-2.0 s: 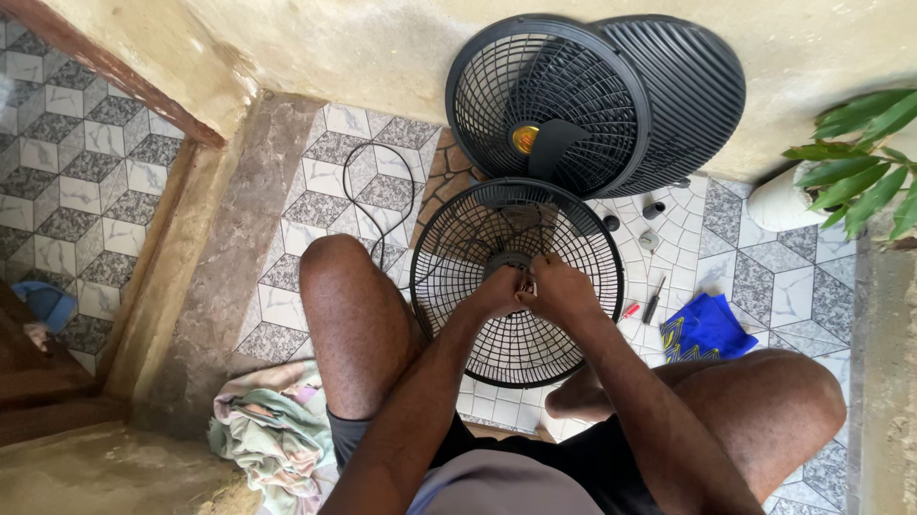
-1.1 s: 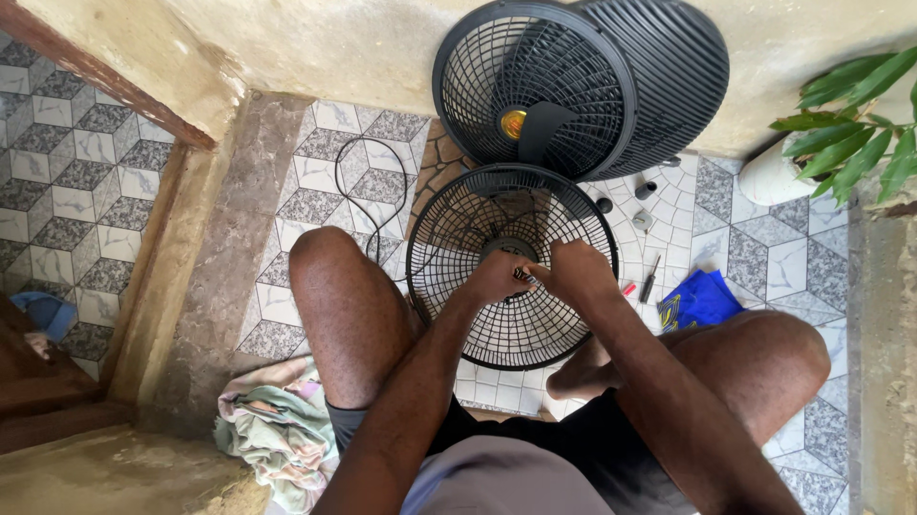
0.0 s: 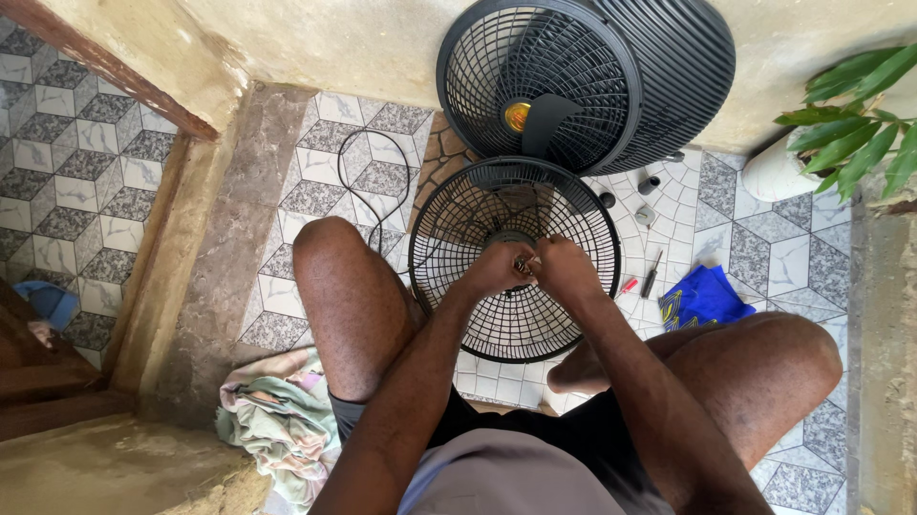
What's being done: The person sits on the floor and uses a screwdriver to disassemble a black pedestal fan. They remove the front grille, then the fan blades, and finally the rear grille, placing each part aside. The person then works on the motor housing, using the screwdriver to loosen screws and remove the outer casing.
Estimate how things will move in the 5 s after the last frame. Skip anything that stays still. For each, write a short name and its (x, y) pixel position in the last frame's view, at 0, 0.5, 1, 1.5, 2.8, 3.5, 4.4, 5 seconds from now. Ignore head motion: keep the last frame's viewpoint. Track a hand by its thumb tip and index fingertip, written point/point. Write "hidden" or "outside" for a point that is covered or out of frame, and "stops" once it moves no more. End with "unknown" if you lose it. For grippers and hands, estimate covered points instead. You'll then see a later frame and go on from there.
long screwdriver with red, white and black handle: (527, 265) (529, 265) (522, 268) (524, 264) (522, 267) (523, 263) (544, 212) (559, 191)
left hand: (535, 281)/(536, 262) (533, 279)/(534, 263) (530, 285)/(533, 265) (530, 283)/(529, 272) (526, 280)/(526, 261) (521, 275)/(528, 266) (516, 218)/(496, 191) (508, 292)/(508, 286)
right hand: (528, 269)/(541, 257) (526, 278)/(530, 250) (533, 277)/(514, 254) (516, 269)/(540, 260) (520, 279)/(524, 254) (520, 273)/(528, 254) (548, 243)/(558, 238) (551, 217)/(564, 216)

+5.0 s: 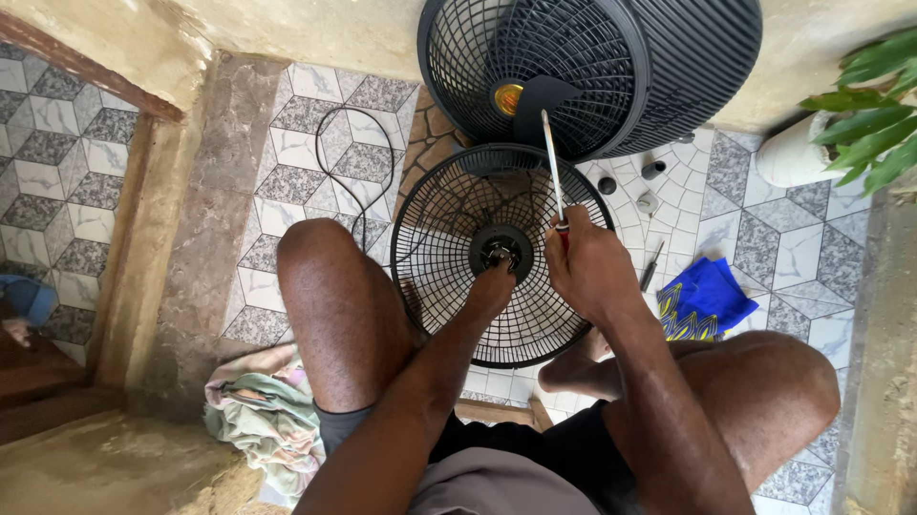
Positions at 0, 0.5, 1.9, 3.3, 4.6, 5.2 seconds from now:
long screwdriver with red, white and black handle: (559, 203) (547, 206) (532, 215) (526, 220) (531, 223) (568, 284)
left hand: (501, 289)/(501, 283) (503, 290)/(500, 287) (503, 286)/(501, 289) (505, 295)/(502, 290) (506, 288)/(500, 289) (526, 264)/(523, 247)
right hand: (549, 232)/(563, 230) (541, 238)/(556, 229) (527, 246)/(543, 240) (524, 249)/(537, 242) (528, 250)/(543, 243) (584, 304)/(587, 306)

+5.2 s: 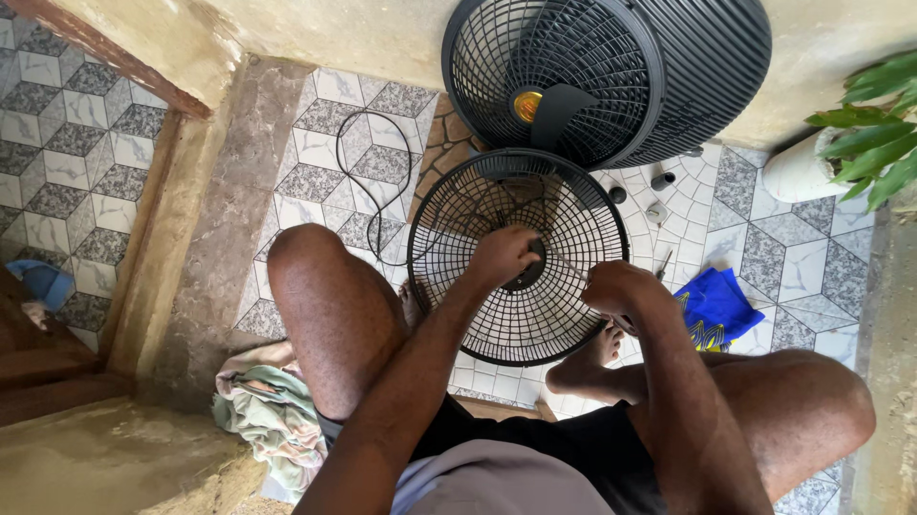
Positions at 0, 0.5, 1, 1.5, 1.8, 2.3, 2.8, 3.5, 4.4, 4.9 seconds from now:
long screwdriver with red, white and black handle: (580, 278) (561, 274) (539, 259) (528, 261) (528, 264) stops
left hand: (539, 259)/(537, 243) (555, 285)/(552, 279) (532, 274)/(528, 278) (523, 278)/(517, 281) (524, 280)/(518, 282) (520, 279)/(519, 282) (521, 278)/(521, 283) (531, 284)/(530, 277) (528, 276)/(525, 270) (527, 280)/(530, 275)
right hand: (596, 297)/(599, 299) (563, 282)/(571, 268) (534, 267)/(541, 248) (520, 272)/(536, 258) (519, 273)/(535, 257) (516, 274)/(534, 258) (516, 276)/(541, 271) (546, 281)/(529, 263) (541, 270)/(529, 259) (517, 271)/(543, 268)

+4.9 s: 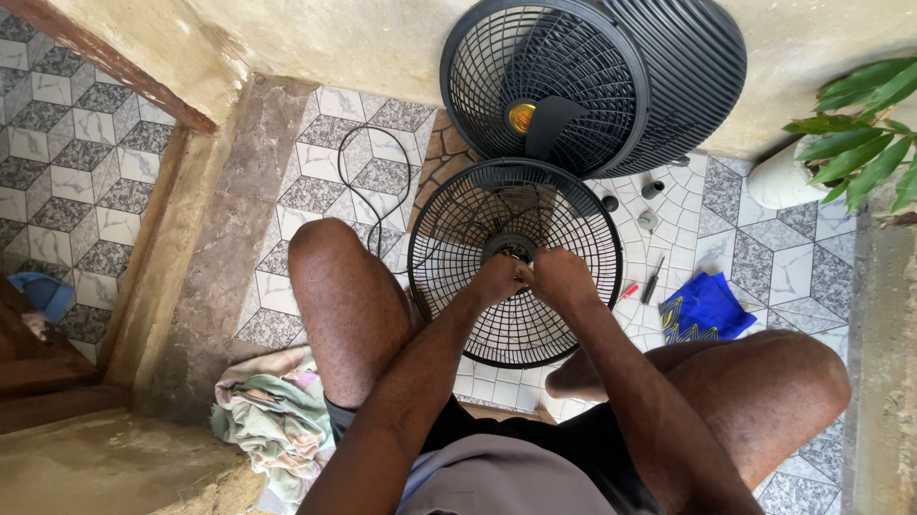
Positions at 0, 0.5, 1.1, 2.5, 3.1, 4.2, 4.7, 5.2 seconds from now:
right hand: (518, 275)/(543, 272) (540, 286)/(518, 273) (541, 279)/(521, 268) (545, 277)/(518, 262) (541, 280)/(521, 261) (524, 280)/(546, 280) (517, 283)/(545, 265) (545, 286)/(523, 271)

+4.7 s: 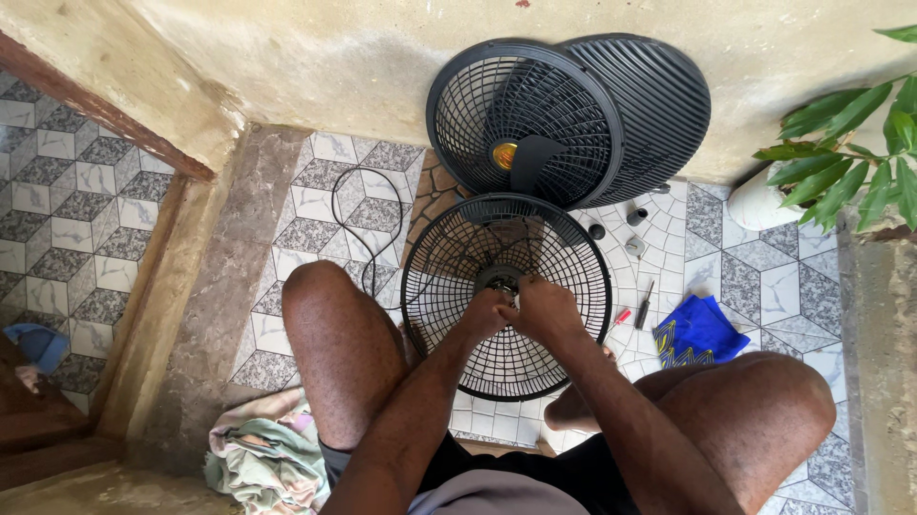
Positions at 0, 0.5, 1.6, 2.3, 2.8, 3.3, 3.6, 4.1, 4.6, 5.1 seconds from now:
long screwdriver with red, white and black handle: (513, 302) (511, 307) (517, 311) (526, 306) (533, 309) (528, 267) (522, 253) (517, 257) stops
left hand: (514, 315)/(508, 315) (518, 316)/(514, 312) (511, 316)/(514, 309) (496, 309)/(499, 305) (495, 301)/(496, 296) (503, 299)/(502, 297) (502, 318)/(507, 310) (499, 328)/(502, 324) stops
right hand: (503, 312)/(529, 293) (531, 312)/(509, 300) (530, 313)/(533, 311) (544, 312)/(537, 304) (543, 321)/(543, 310) (536, 286)/(546, 278) (530, 275)/(544, 270) (524, 274)/(536, 268) (521, 279)/(533, 275) (519, 279)/(532, 274)

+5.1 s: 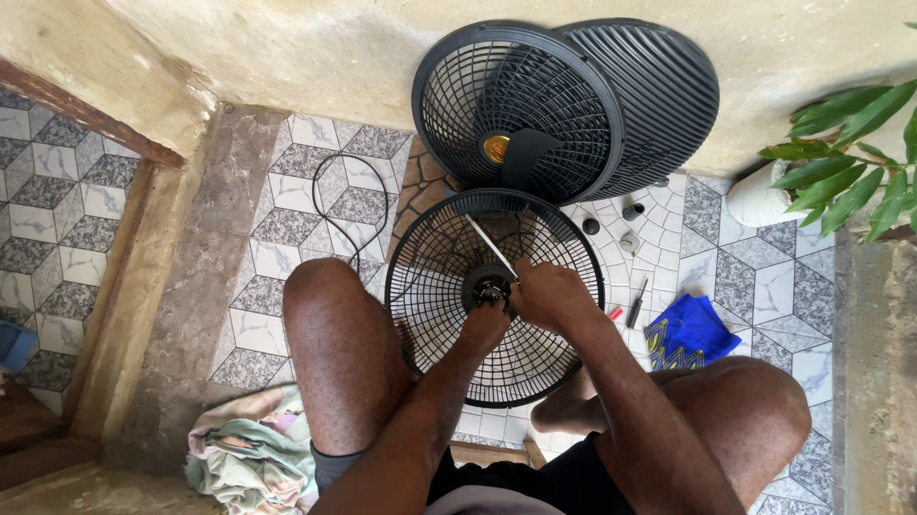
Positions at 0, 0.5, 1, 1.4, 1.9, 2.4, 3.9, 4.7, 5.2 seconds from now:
long screwdriver with red, white and black handle: (509, 267) (506, 268) (510, 266) (516, 262) (498, 275) (503, 281) (538, 319) (545, 337) (533, 341)
left hand: (496, 327)/(495, 324) (498, 323)/(499, 314) (509, 322)/(498, 314) (491, 252)/(498, 258) (491, 259)/(506, 264) (497, 258)/(512, 265) (544, 298)/(552, 305) (554, 340)/(549, 353) (539, 349)/(540, 361)
right hand: (515, 288)/(528, 281) (515, 290)/(527, 283) (518, 286)/(529, 281) (506, 281)/(528, 271) (493, 288)/(504, 279) (518, 267)/(518, 252) (595, 287)/(599, 287) (571, 300)/(570, 297) (569, 298)/(568, 294)

